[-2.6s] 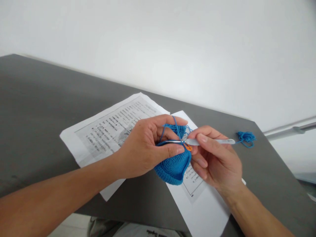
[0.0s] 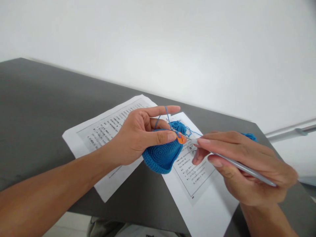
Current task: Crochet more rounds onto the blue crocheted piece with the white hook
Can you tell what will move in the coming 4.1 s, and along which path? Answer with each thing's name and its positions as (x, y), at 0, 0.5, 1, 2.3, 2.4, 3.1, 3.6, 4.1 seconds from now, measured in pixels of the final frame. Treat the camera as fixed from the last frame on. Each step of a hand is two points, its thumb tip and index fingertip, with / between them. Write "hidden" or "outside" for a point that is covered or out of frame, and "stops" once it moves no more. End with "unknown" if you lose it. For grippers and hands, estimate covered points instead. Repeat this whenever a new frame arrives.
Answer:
white crochet hook: (222, 158) (233, 164) (238, 169) (201, 137) (201, 137) (220, 148) (226, 151) (219, 160)
blue crocheted piece with orange stitch marker: (162, 154) (160, 156) (157, 161) (172, 157) (171, 158) (171, 159) (170, 157) (167, 149)
left hand: (184, 136)/(180, 110) (180, 144)/(182, 120) (180, 149)/(185, 127) (185, 144)/(184, 124) (185, 143)/(183, 123) (185, 145)/(179, 118) (183, 142)/(177, 117) (175, 136)/(173, 112)
right hand: (204, 158)/(203, 141) (212, 165)/(213, 151) (213, 168)/(218, 153) (204, 133)/(194, 130) (205, 135)/(196, 130) (212, 146)/(204, 140) (214, 148)/(207, 140) (198, 154)/(188, 143)

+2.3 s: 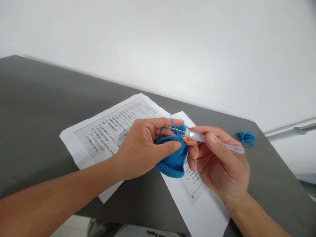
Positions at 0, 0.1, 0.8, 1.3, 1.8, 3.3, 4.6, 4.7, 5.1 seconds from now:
white crochet hook: (203, 138) (204, 139) (223, 150) (229, 153) (221, 162) (192, 164) (203, 159) (200, 161) (178, 136)
blue crocheted piece with orange stitch marker: (172, 159) (172, 159) (172, 160) (170, 158) (167, 150) (166, 142) (168, 152) (167, 152) (166, 151)
left hand: (186, 145)/(185, 124) (186, 145)/(183, 123) (186, 146)/(180, 118) (184, 143)/(177, 117) (175, 137)/(173, 112) (171, 126)/(168, 107) (185, 136)/(180, 112) (183, 133)/(180, 113) (181, 130)/(177, 111)
right hand: (206, 135)/(196, 131) (208, 137)/(198, 131) (214, 148)/(207, 142) (216, 150)/(209, 142) (199, 156)/(189, 144) (181, 152)/(175, 144) (189, 154)/(184, 141) (187, 156)/(181, 143) (186, 162)/(173, 143)

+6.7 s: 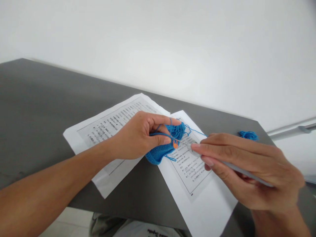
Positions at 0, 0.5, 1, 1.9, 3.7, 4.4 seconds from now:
white crochet hook: (222, 162) (226, 152) (232, 159) (180, 133) hidden (232, 155)
blue crocheted piece with orange stitch marker: (159, 151) (160, 151) (158, 156) (164, 143) (163, 143) (159, 155)
left hand: (172, 140)/(181, 125) (174, 141)/(182, 125) (173, 146)/(185, 140) (175, 127)/(171, 101) (169, 132)/(176, 108) (174, 145)/(185, 124)
right hand: (203, 156)/(195, 149) (207, 150)/(202, 139) (208, 155)/(204, 145) (187, 151)/(178, 136) unknown

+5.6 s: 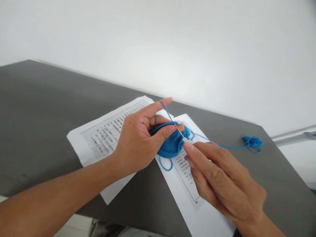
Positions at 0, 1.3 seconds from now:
white crochet hook: (186, 140) (213, 164)
left hand: (178, 127)/(171, 100) (183, 133)/(171, 94)
right hand: (193, 159)/(184, 148) (207, 182)/(203, 139)

